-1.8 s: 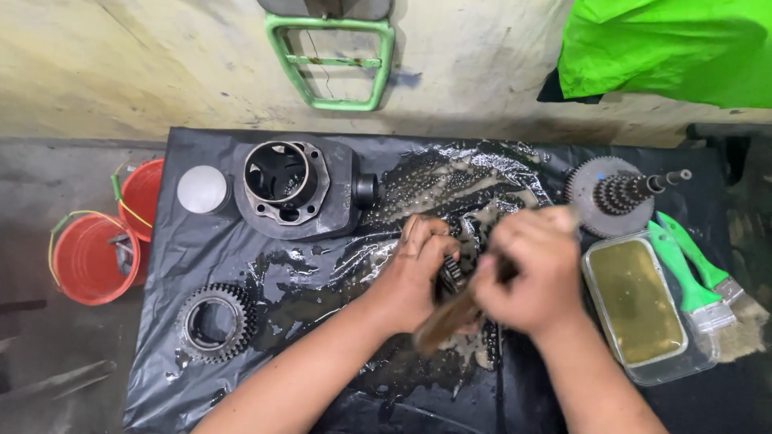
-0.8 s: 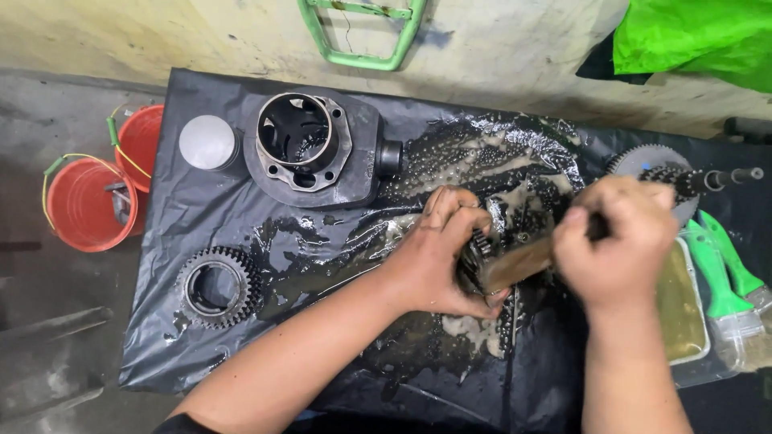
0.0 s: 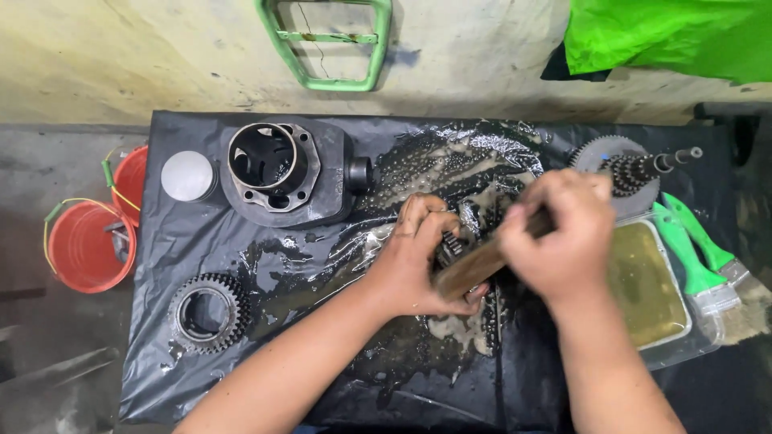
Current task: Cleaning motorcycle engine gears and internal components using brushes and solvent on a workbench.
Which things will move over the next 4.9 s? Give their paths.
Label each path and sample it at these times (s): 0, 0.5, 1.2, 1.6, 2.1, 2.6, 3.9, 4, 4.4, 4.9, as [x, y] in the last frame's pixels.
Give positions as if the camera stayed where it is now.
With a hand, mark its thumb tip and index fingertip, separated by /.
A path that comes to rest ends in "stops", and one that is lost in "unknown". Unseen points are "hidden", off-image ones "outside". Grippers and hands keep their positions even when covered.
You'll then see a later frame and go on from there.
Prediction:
wooden wire brush: [499, 251] [466, 285] [515, 238] [512, 242] [513, 248] [504, 257] [517, 249] [494, 268] [509, 251] [491, 266]
left hand: [470, 296]/[451, 235] [481, 283]/[456, 233] [476, 306]/[461, 231] [477, 298]/[459, 237] [480, 300]/[465, 240] [475, 295]/[463, 238] [476, 294]/[461, 237] [476, 282]/[460, 238] [477, 299]/[462, 239] [478, 297]/[463, 235]
right hand: [506, 214]/[526, 222] [480, 233]/[503, 239] [532, 201]/[546, 210] [517, 206]/[537, 217] [519, 209]/[540, 221] [516, 218]/[534, 230] [526, 210]/[540, 223] [510, 223]/[519, 234] [522, 212]/[534, 223] [508, 221]/[524, 234]

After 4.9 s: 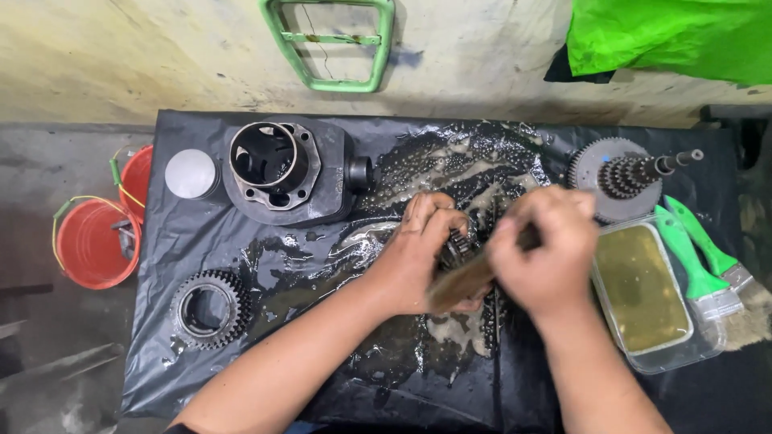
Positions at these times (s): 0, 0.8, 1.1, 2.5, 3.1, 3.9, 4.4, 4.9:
wooden wire brush: [487, 266] [519, 245] [459, 302] [447, 311] [482, 283] [590, 172] [521, 217] [492, 259]
left hand: [474, 297]/[460, 235] [475, 300]/[457, 239] [470, 283]/[454, 236] [464, 273]/[458, 236] [475, 287]/[463, 232] [474, 298]/[462, 231] [478, 294]/[458, 233] [476, 301]/[454, 237]
right hand: [504, 221]/[520, 234] [527, 208]/[543, 224] [468, 247]/[488, 257] [461, 257]/[482, 264] [503, 224]/[502, 245] [638, 176]/[557, 170] [550, 227]/[513, 196] [498, 238]/[500, 203]

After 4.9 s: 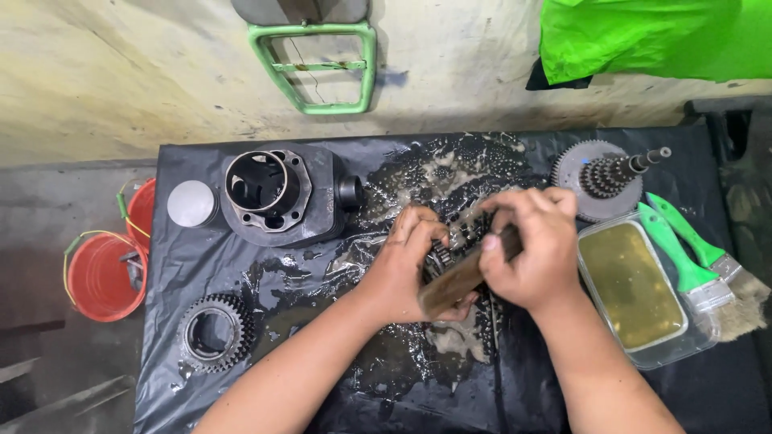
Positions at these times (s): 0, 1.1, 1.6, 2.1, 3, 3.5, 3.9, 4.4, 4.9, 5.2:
wooden wire brush: [478, 265] [444, 308] [443, 305] [448, 300] [464, 286] [468, 282] [437, 309] [458, 293] [468, 280] [452, 300]
left hand: [467, 307]/[442, 246] [460, 281]/[445, 243] [462, 291]/[443, 243] [462, 293]/[441, 244] [466, 292]/[442, 246] [466, 297]/[443, 246] [449, 272]/[445, 243] [470, 302]/[445, 245] stops
right hand: [481, 245]/[482, 211] [451, 275]/[455, 239] [453, 273]/[454, 242] [457, 268]/[462, 237] [472, 254]/[476, 230] [475, 250]/[480, 227] [446, 278]/[456, 252] [477, 249]/[481, 237] [468, 243]/[495, 246] [467, 247]/[486, 252]

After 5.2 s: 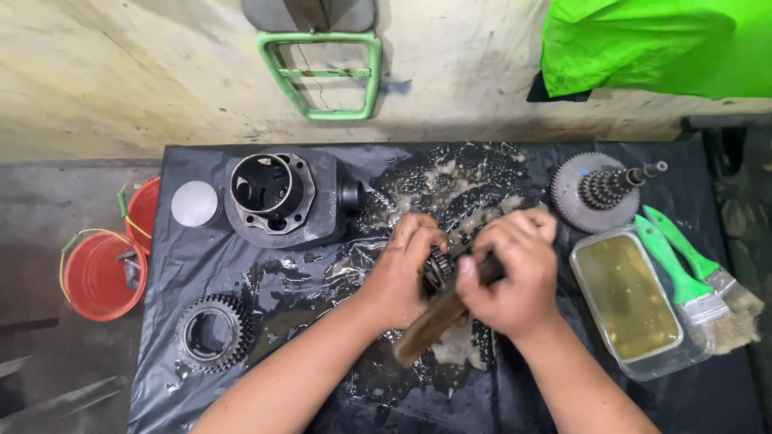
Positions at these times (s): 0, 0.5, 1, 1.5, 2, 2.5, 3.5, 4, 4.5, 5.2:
wooden wire brush: [451, 305] [439, 321] [447, 310] [452, 306] [467, 288] [453, 306] [498, 260] [508, 255] [495, 268] [470, 294]
right hand: [467, 253]/[486, 259] [455, 266]/[476, 272] [463, 257]/[482, 263] [470, 259]/[485, 263] [483, 244]/[497, 250] [468, 258]/[482, 264] [512, 227]/[521, 232] [523, 222]/[533, 228] [509, 229]/[518, 235] [485, 244]/[498, 251]

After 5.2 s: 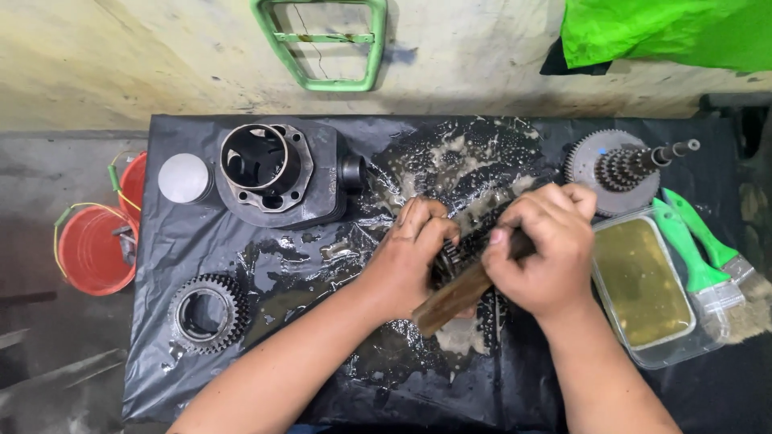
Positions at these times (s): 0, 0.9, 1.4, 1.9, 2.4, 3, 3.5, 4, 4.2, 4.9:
wooden wire brush: [478, 278] [450, 301] [440, 313] [471, 284] [449, 307] [481, 272] [492, 259] [504, 249] [462, 294] [489, 263]
left hand: [471, 305]/[451, 240] [473, 290]/[451, 239] [463, 274]/[452, 237] [466, 284]/[458, 238] [475, 292]/[453, 236] [473, 294]/[451, 237] [474, 290]/[451, 239] [473, 299]/[452, 239] [471, 289]/[451, 240] [476, 293]/[454, 239]
right hand: [496, 226]/[509, 234] [476, 242]/[489, 246] [464, 254]/[478, 256] [499, 230]/[510, 239] [473, 246]/[484, 251] [501, 223]/[511, 229] [513, 215]/[520, 223] [524, 209]/[531, 215] [487, 235]/[497, 240] [510, 215]/[518, 223]

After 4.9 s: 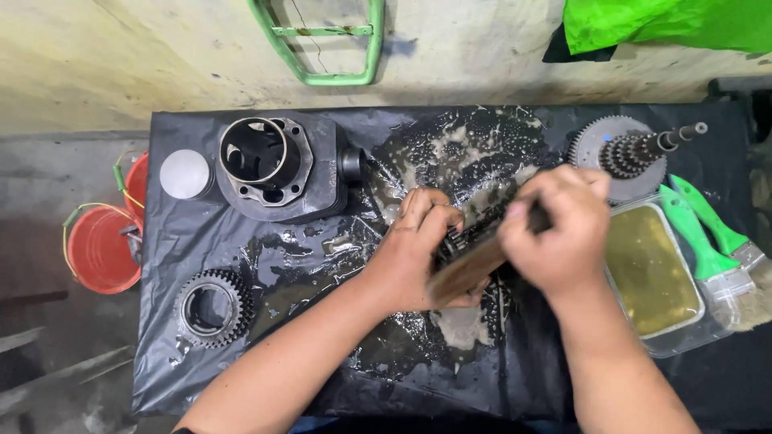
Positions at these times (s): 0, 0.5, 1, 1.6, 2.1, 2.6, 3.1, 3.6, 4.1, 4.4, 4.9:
wooden wire brush: [492, 254] [504, 245] [510, 243] [491, 259] [471, 278] [466, 283] [470, 276] [462, 283] [457, 293] [507, 241] [490, 258]
left hand: [479, 286]/[456, 231] [478, 291]/[458, 233] [474, 294]/[454, 234] [473, 289]/[453, 234] [473, 283]/[451, 231] [479, 291]/[451, 232] [475, 283]/[452, 230] [474, 283]/[452, 232] [468, 269]/[452, 230] [476, 287]/[456, 232] [477, 291]/[457, 234]
right hand: [512, 206]/[520, 213] [525, 202]/[533, 209] [530, 199]/[537, 205] [516, 212]/[527, 214] [496, 216]/[512, 229] [488, 221]/[509, 237] [495, 217]/[517, 235] [485, 226]/[504, 240] [479, 231]/[497, 245] [530, 193]/[543, 209] [515, 205]/[528, 220]

